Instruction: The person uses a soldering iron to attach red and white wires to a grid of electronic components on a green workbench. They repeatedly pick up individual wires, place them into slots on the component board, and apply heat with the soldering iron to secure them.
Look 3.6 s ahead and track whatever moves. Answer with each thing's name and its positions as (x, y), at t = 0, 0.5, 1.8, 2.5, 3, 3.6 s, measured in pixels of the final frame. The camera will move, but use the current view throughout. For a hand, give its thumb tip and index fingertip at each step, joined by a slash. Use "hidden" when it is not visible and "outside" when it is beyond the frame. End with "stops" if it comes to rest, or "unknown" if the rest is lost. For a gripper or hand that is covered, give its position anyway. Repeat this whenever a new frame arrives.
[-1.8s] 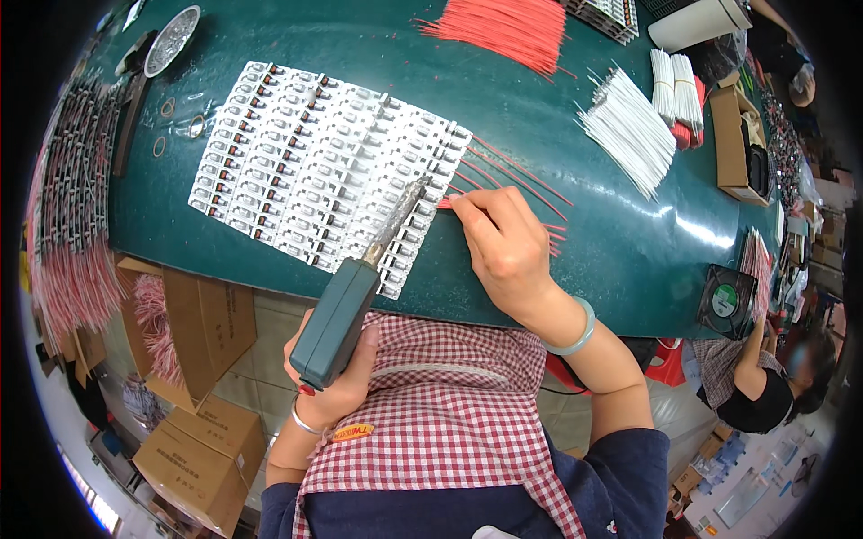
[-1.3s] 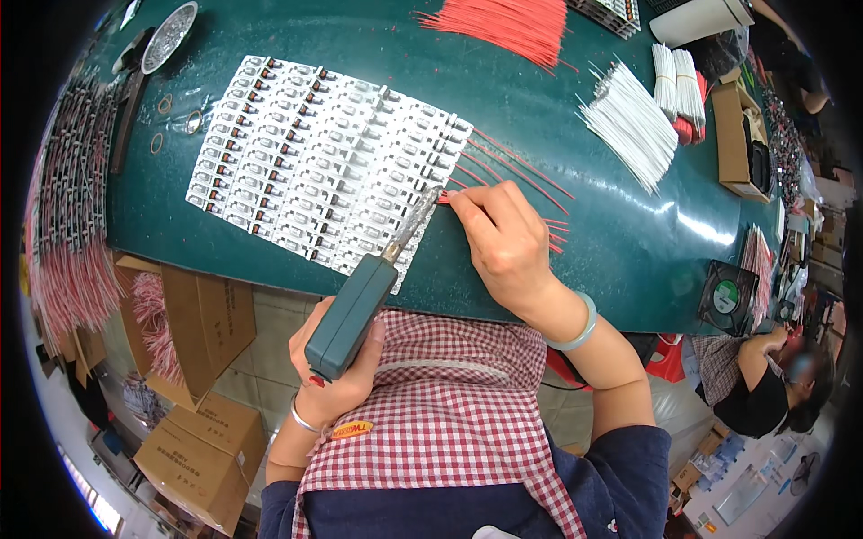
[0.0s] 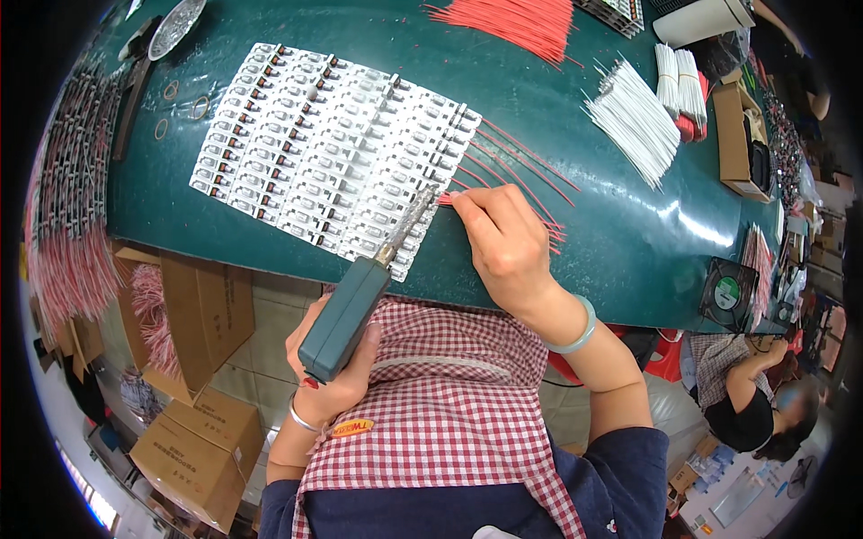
green soldering gun: (360, 290) (372, 287) (360, 295) (347, 303) (351, 308) (344, 313)
small bunch of red wires: (504, 211) (500, 217) (499, 230) (499, 228) (492, 239) (491, 240)
left hand: (372, 334)/(361, 314) (377, 331)/(368, 310) (372, 339)/(361, 319) (366, 344)/(352, 324) (366, 348)/(355, 327) (361, 350)/(350, 332)

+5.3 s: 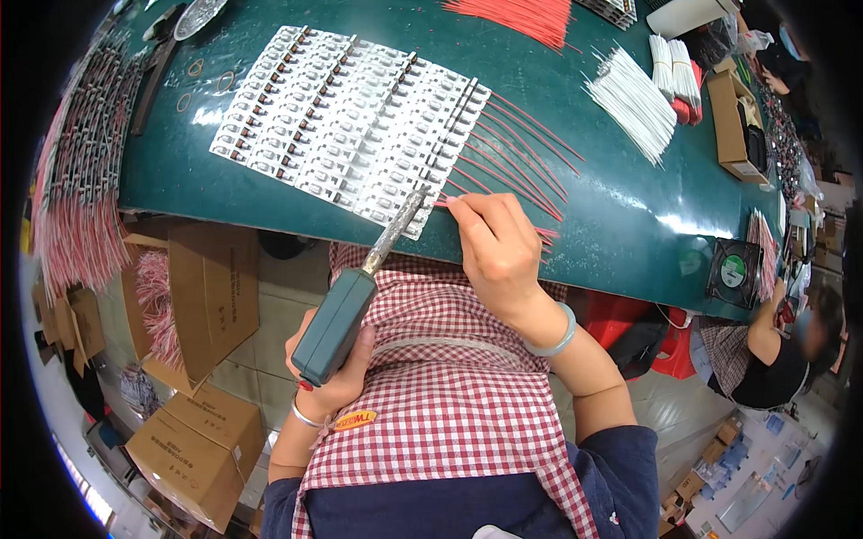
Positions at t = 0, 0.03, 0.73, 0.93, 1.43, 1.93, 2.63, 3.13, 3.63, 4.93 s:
green soldering gun: (347, 296) (346, 297) (363, 297) (353, 302) (348, 302) (364, 294) (350, 302) (356, 305) (359, 305) (354, 317)
small bunch of red wires: (496, 218) (496, 218) (492, 225) (492, 226) (493, 226) (493, 226) (494, 226) (489, 235) (489, 235) (481, 249)
left hand: (366, 334)/(354, 316) (366, 334)/(354, 317) (373, 336)/(364, 317) (367, 341)/(356, 324) (365, 344)/(352, 322) (373, 331)/(364, 311) (366, 338)/(353, 319) (368, 342)/(355, 324) (369, 342)/(359, 327) (366, 353)/(353, 334)
right hand: (461, 222)/(458, 201) (461, 222)/(458, 201) (455, 233)/(452, 209) (456, 233)/(451, 209) (459, 230)/(454, 210) (461, 224)/(453, 209) (460, 224)/(453, 211) (452, 238)/(447, 223) (450, 240)/(446, 221) (451, 249)/(442, 233)

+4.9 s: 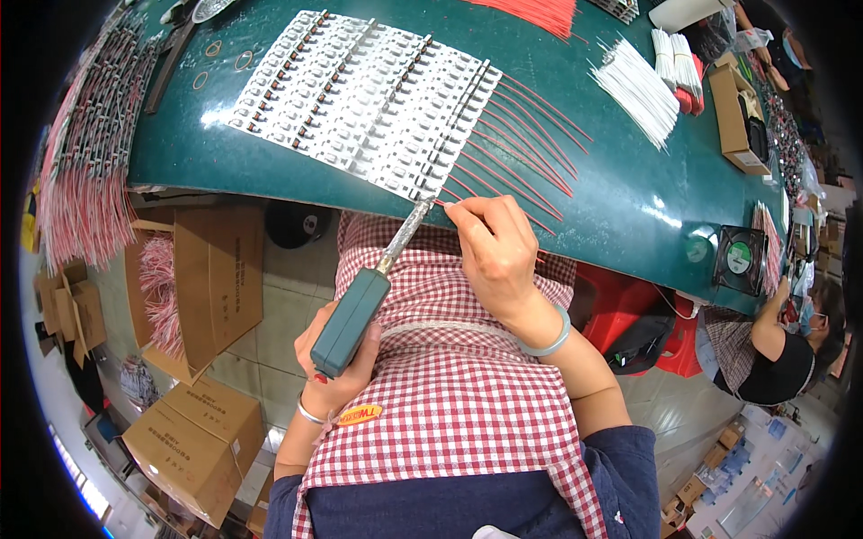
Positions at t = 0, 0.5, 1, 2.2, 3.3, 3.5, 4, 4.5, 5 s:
green soldering gun: (363, 294) (363, 293) (346, 296) (298, 193) (320, 184) (327, 181) (341, 157) (394, 144) (419, 145)
small bunch of red wires: (492, 226) (492, 227) (492, 227) (514, 161) stops
small bunch of white wires: hidden hidden hidden (624, 95) (628, 95) (622, 95) (601, 91) (552, 113) (548, 115)
left hand: (374, 331)/(361, 311) (373, 328)/(363, 311) (366, 329)/(353, 314) (328, 235)/(302, 199) (351, 229)/(328, 192) (361, 228)/(335, 189) (376, 210)/(345, 165) (411, 195)/(392, 159) (429, 186)/(421, 166)
right hand: (463, 224)/(455, 207) (462, 224)/(453, 207) (459, 220)/(455, 208) (603, 93)/(607, 62) (614, 93)/(598, 82) (594, 104)/(590, 100) (583, 114)/(571, 104) (514, 112)/(507, 93) (515, 113)/(508, 94)

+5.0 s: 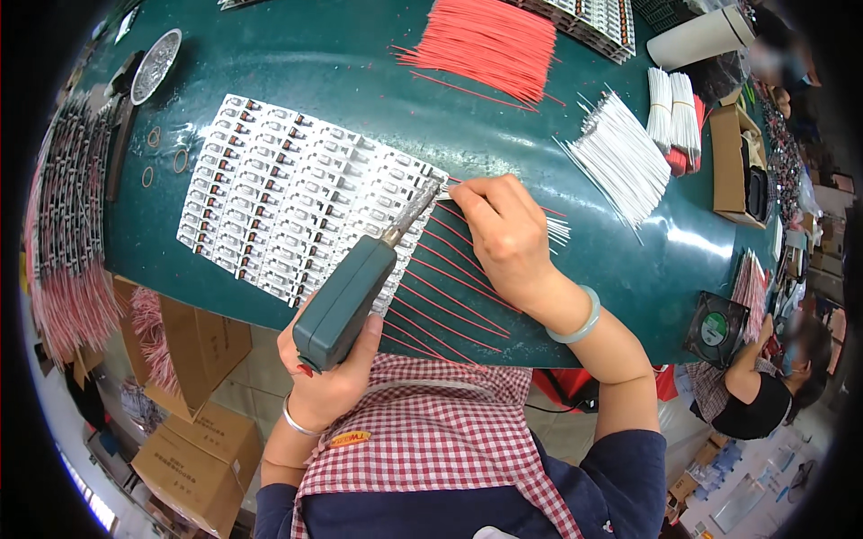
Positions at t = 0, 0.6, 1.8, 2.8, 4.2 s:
green soldering gun: (360, 274) (368, 278) (369, 282) (88, 126) (366, 293)
left hand: (372, 320)/(362, 300) (375, 323)/(367, 310) (379, 327)/(371, 307) (113, 138)/(107, 158) (377, 336)/(367, 322)

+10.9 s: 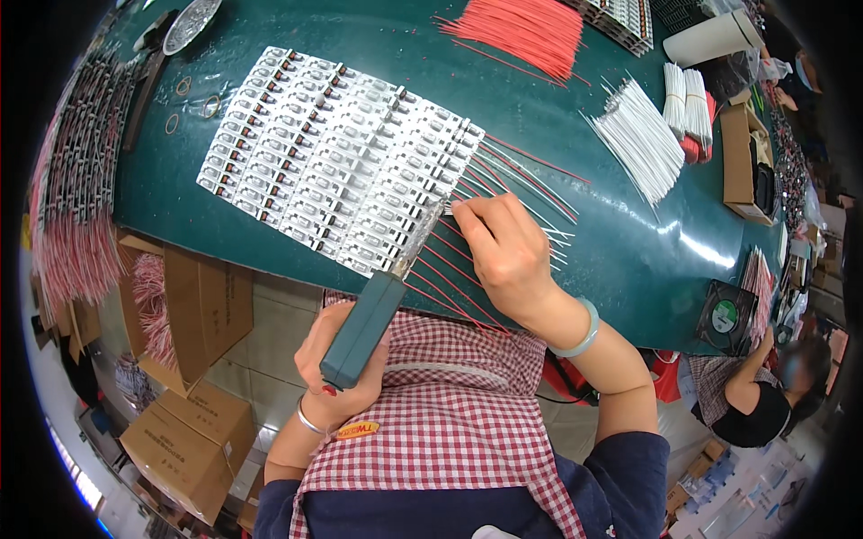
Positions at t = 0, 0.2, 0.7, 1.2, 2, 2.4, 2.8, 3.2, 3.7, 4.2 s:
green soldering gun: (376, 300) (382, 303) (359, 309) (363, 312) (352, 317) (350, 318) (363, 314) (346, 323) (347, 329) (362, 329)
small bunch of white wires: (510, 226) (509, 227) (508, 226) (502, 236) (499, 237) (497, 248) (496, 246) (496, 247) (488, 260) (486, 261)
left hand: (381, 333)/(372, 316) (383, 331)/(372, 314) (369, 339)/(360, 320) (371, 342)/(359, 324) (367, 348)/(355, 328) (365, 350)/(353, 331) (367, 348)/(359, 336) (361, 354)/(351, 341) (360, 359)/(349, 342) (366, 358)/(358, 347)
right hand: (472, 231)/(463, 206) (470, 232)/(464, 205) (469, 231)/(464, 204) (466, 243)/(458, 216) (465, 241)/(455, 215) (460, 255)/(454, 229) (458, 251)/(452, 226) (458, 251)/(452, 227) (457, 261)/(444, 241) (456, 262)/(444, 240)

